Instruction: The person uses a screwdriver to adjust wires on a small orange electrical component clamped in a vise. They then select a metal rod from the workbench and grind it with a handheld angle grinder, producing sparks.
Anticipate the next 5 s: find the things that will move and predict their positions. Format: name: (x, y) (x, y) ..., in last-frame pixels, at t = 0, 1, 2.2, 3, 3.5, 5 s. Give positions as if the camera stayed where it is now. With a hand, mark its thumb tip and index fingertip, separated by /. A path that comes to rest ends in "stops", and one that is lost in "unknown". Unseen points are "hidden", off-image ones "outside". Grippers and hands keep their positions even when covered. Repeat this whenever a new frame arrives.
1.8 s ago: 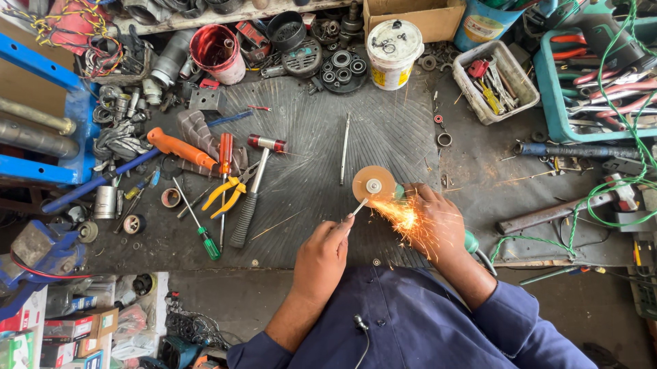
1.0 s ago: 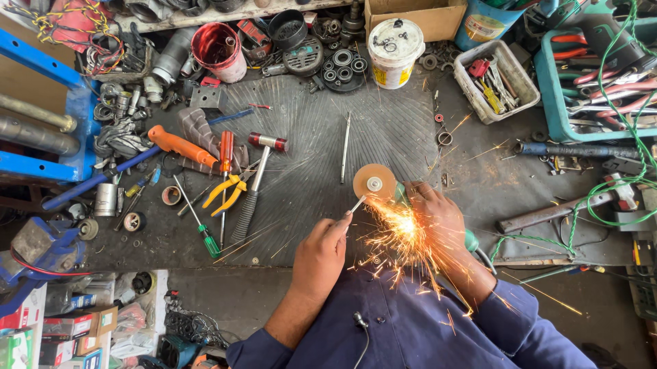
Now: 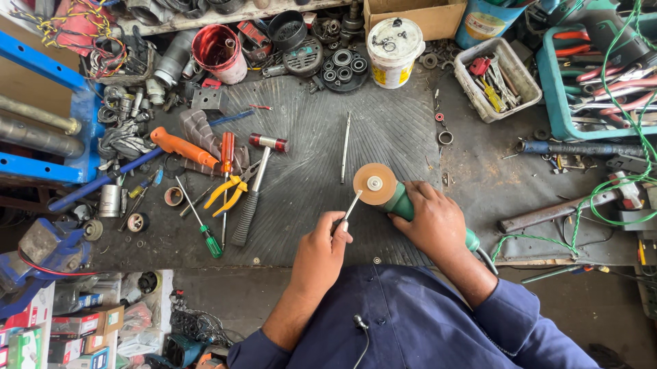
metal rod with flat tip: (350, 209) (359, 209) (358, 211) (350, 223) (348, 229) (348, 233)
left hand: (345, 226)/(342, 215) (354, 229)/(351, 220) (353, 230)/(350, 222) (345, 244)/(350, 231) (346, 250)/(353, 237) (342, 245)/(355, 238)
right hand: (394, 218)/(405, 186) (401, 215)/(408, 186) (401, 216)/(406, 189) (440, 213)/(429, 207) (442, 209)/(434, 195) (403, 220)/(414, 186)

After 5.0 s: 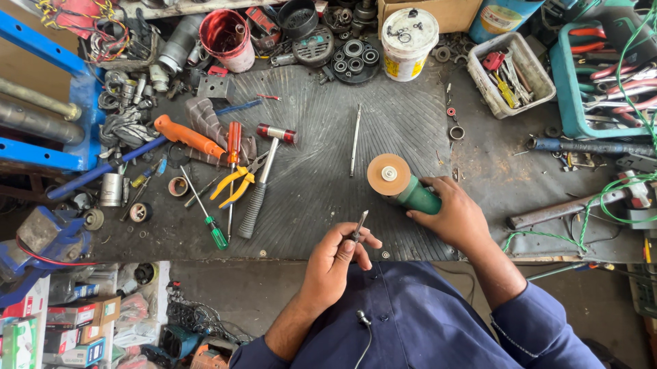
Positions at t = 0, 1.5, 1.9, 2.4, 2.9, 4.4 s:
metal rod with flat tip: (358, 228) (338, 211) (353, 208) (368, 213) (365, 210) (291, 196)
long silver metal rod: (355, 140) (355, 140) (355, 140) (355, 140) (355, 140) (332, 161)
left hand: (353, 239)/(365, 233) (339, 228)/(342, 218) (352, 221)/(353, 214) (364, 226)/(361, 217) (360, 223)/(357, 215) (329, 172)/(334, 182)

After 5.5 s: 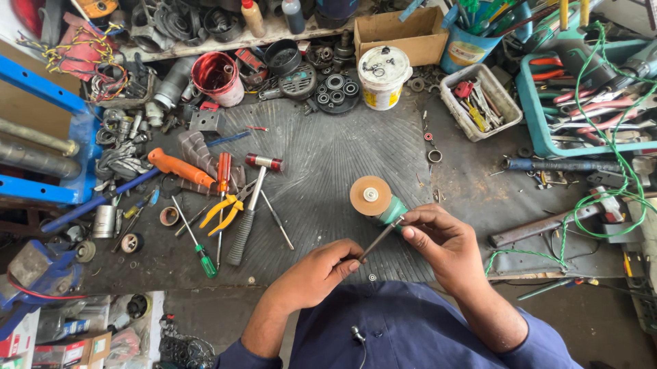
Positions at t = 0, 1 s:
right hand: (407, 233)/(404, 220) (404, 243)/(408, 233)

